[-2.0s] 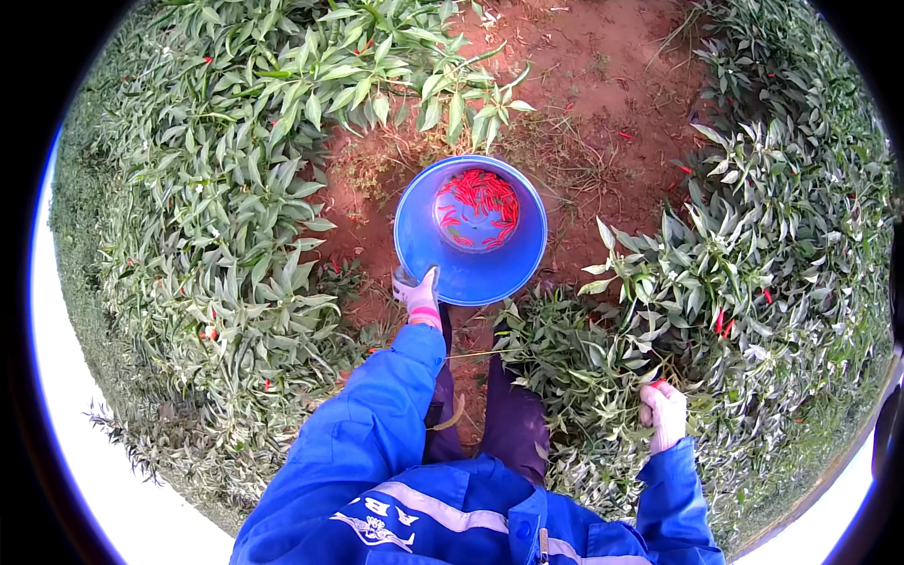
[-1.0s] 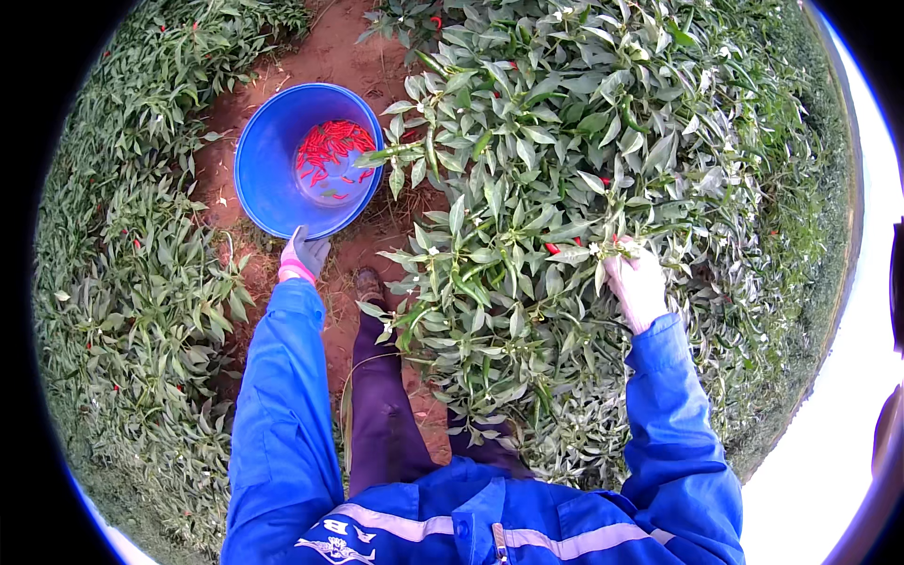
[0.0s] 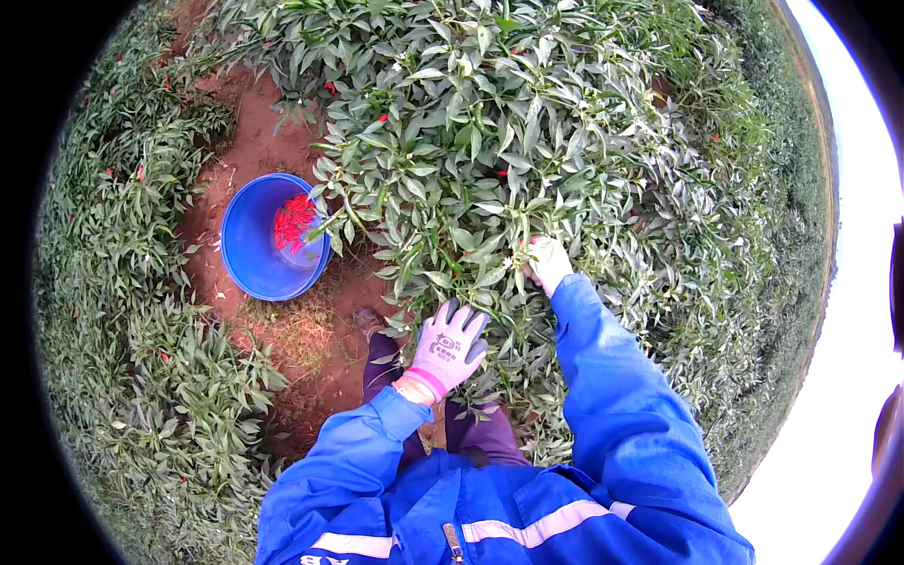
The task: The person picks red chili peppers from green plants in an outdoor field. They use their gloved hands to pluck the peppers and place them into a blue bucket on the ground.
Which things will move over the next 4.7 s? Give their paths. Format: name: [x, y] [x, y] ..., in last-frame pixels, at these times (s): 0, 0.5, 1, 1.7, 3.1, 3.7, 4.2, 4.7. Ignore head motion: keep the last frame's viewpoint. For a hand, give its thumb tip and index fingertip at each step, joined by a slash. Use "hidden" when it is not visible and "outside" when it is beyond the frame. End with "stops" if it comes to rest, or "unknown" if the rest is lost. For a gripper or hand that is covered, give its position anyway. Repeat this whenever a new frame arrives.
handful of red chili peppers: [531, 243] [532, 250] [501, 250] [504, 268] hidden hidden hidden hidden
left hand: [482, 347]/[482, 316] [489, 354]/[489, 322] [491, 355]/[483, 321] [452, 328]/[427, 301] [487, 360]/[487, 322] [405, 320]/[396, 301] [454, 343]/[457, 304] [591, 295]/[613, 268]
right hand: [519, 250]/[519, 249] [523, 258]/[521, 261] [502, 260]/[500, 253] [507, 278]/[516, 259] [519, 292]/[511, 271] [520, 320]/[528, 294] [533, 328]/[539, 309] [530, 306]/[534, 294]

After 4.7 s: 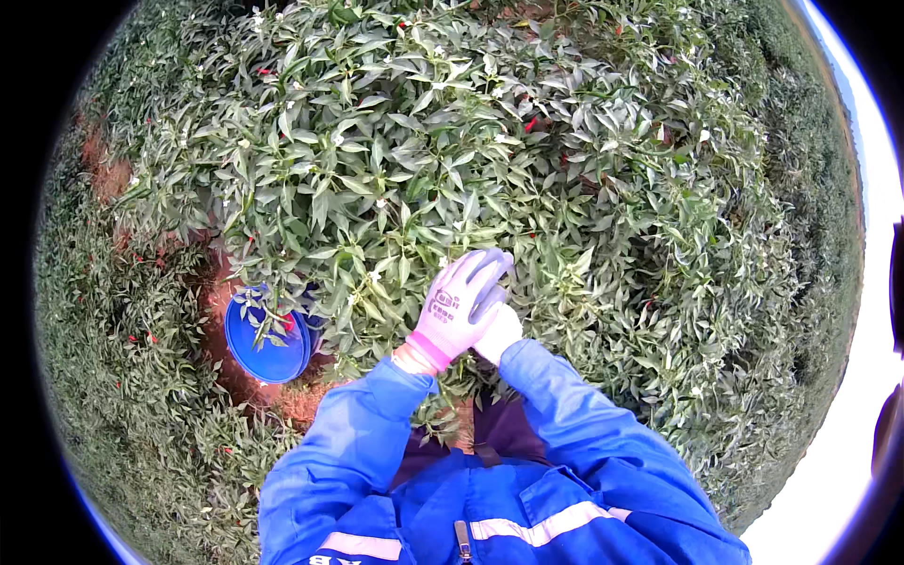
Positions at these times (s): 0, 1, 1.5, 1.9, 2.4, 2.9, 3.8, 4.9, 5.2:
handful of red chili peppers: hidden hidden hidden hidden hidden hidden hidden [533, 174] [525, 128]
left hand: [492, 298]/[503, 261] [489, 280]/[482, 257] [491, 287]/[481, 263] [487, 287]/[478, 262] [487, 281]/[481, 253] [485, 277]/[479, 245] [465, 271]/[461, 252] [436, 217]/[418, 211] [429, 235]/[422, 220]
right hand: [463, 319]/[468, 303] [572, 184]/[565, 187] [563, 170]/[557, 169] [556, 168]/[552, 163] [553, 213]/[544, 214] [561, 189]/[565, 194] [493, 195]/[492, 199] [528, 158]/[512, 163] [526, 133]/[523, 133]

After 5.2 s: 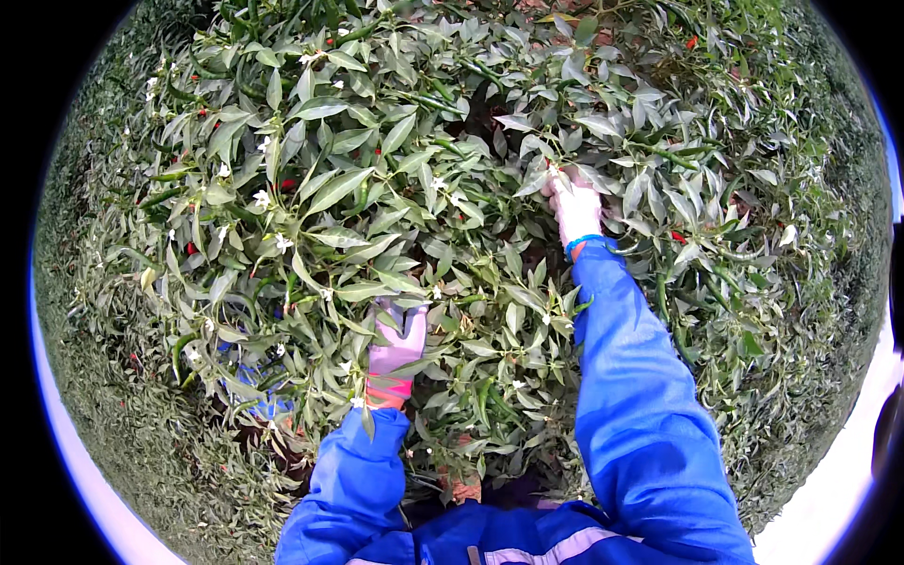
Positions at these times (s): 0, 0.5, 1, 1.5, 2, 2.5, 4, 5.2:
handful of red chili peppers: [552, 172] [538, 205] [536, 275] [469, 228] [487, 235] [471, 223] hidden [401, 339]
left hand: [412, 315]/[404, 296] [398, 322]/[392, 297] [385, 311]/[370, 281] [382, 319]/[367, 286] [379, 320]/[368, 291] [375, 323]/[364, 292] [353, 314]/[346, 283] [384, 337]/[379, 314]
right hand: [552, 181]/[549, 178] [530, 216]/[532, 222] [519, 244]/[504, 248] [465, 237]/[474, 242] [482, 225]/[479, 227] [462, 229]/[467, 228] [465, 212]/[465, 225] [395, 356]/[402, 338]

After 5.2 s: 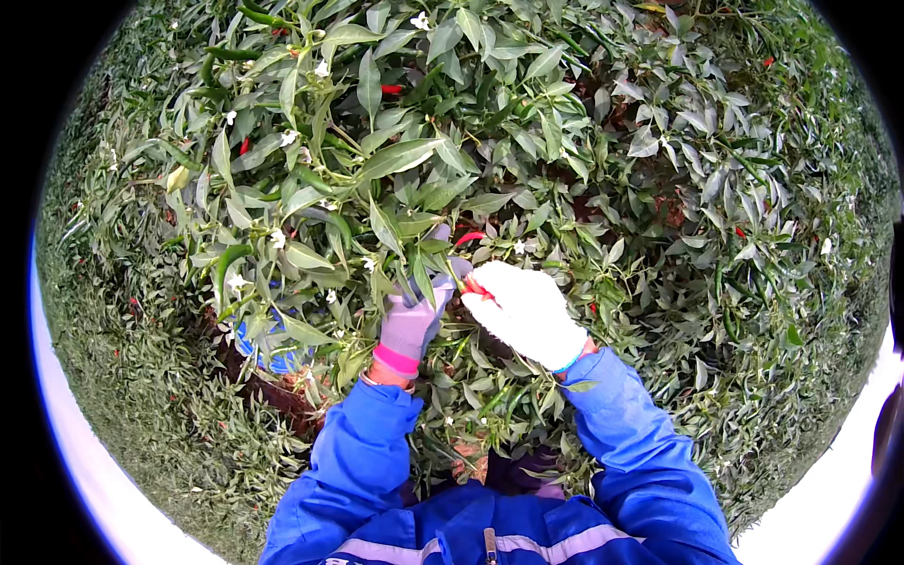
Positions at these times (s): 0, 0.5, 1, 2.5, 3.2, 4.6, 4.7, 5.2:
handful of red chili peppers: [476, 288] [492, 295] [486, 236] [337, 424] [265, 419] hidden hidden hidden
left hand: [444, 286]/[439, 261] [428, 305]/[425, 286] [410, 303]/[415, 272] [346, 407]/[353, 394] [323, 451]/[318, 440] [517, 418]/[524, 382] [515, 419]/[521, 384] [512, 421]/[516, 387]
right hand: [469, 305]/[475, 287] [483, 269]/[479, 278] [488, 247]/[500, 241] [321, 418]/[322, 404] [256, 422]/[266, 424] [595, 295]/[594, 288] [585, 291]/[587, 287] [581, 258]/[583, 271]

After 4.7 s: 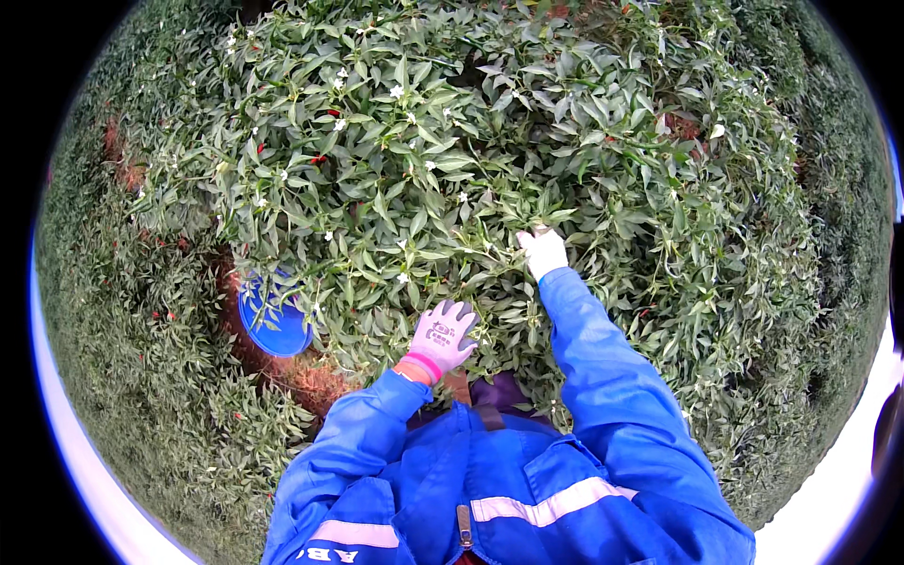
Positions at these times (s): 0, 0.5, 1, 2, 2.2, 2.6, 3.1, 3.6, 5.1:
left hand: [474, 346]/[475, 314] [472, 348]/[471, 316] [474, 348]/[468, 311] [391, 348]/[374, 311] [379, 365]/[364, 330] [346, 387]/[330, 356] [321, 388]/[304, 364] [290, 382]/[272, 362] [274, 255]/[264, 224]
right hand: [524, 236]/[529, 235] [529, 220]/[536, 232] [536, 228]/[540, 233] [374, 198]/[372, 194] [382, 187]/[400, 191] [411, 186]/[427, 187] [460, 172]/[450, 175] [402, 191]/[409, 188] [324, 152]/[328, 142]

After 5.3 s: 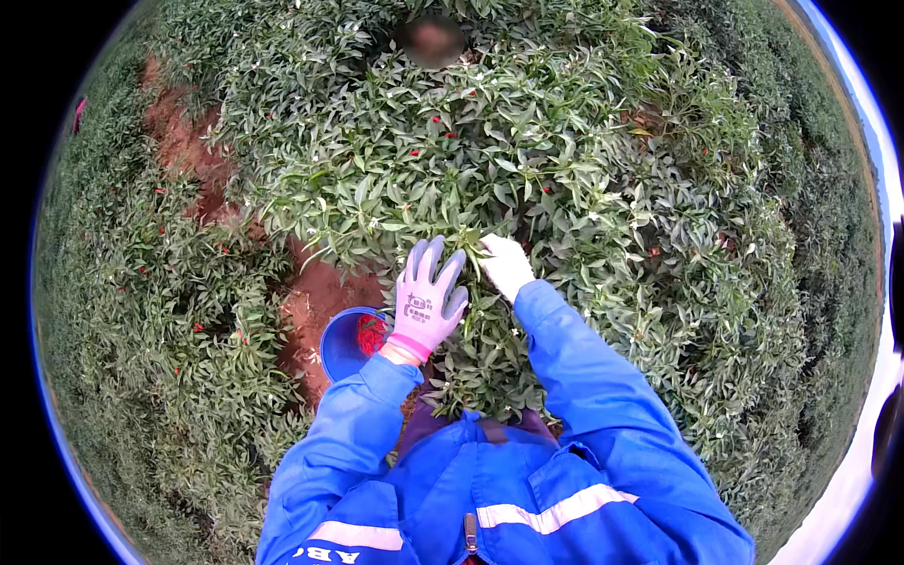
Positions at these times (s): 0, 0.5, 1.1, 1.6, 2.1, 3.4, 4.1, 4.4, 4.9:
handful of red chili peppers: hidden hidden hidden [522, 243] [524, 264] [563, 208] [543, 222] [506, 260] [327, 369]
left hand: [460, 293]/[460, 255] [436, 306]/[433, 269] [433, 305]/[431, 270] [434, 308]/[432, 270] [428, 304]/[429, 271] [431, 303]/[417, 266] [428, 297]/[408, 262] [442, 314]/[447, 275] [459, 314]/[450, 286]
right hand: [486, 250]/[481, 234] [534, 252]/[530, 244] [522, 253]/[520, 244] [514, 249]/[521, 251] [524, 258]/[522, 263] [552, 205]/[552, 199] [539, 212]/[538, 216] [501, 252]/[498, 251] [352, 377]/[336, 349]

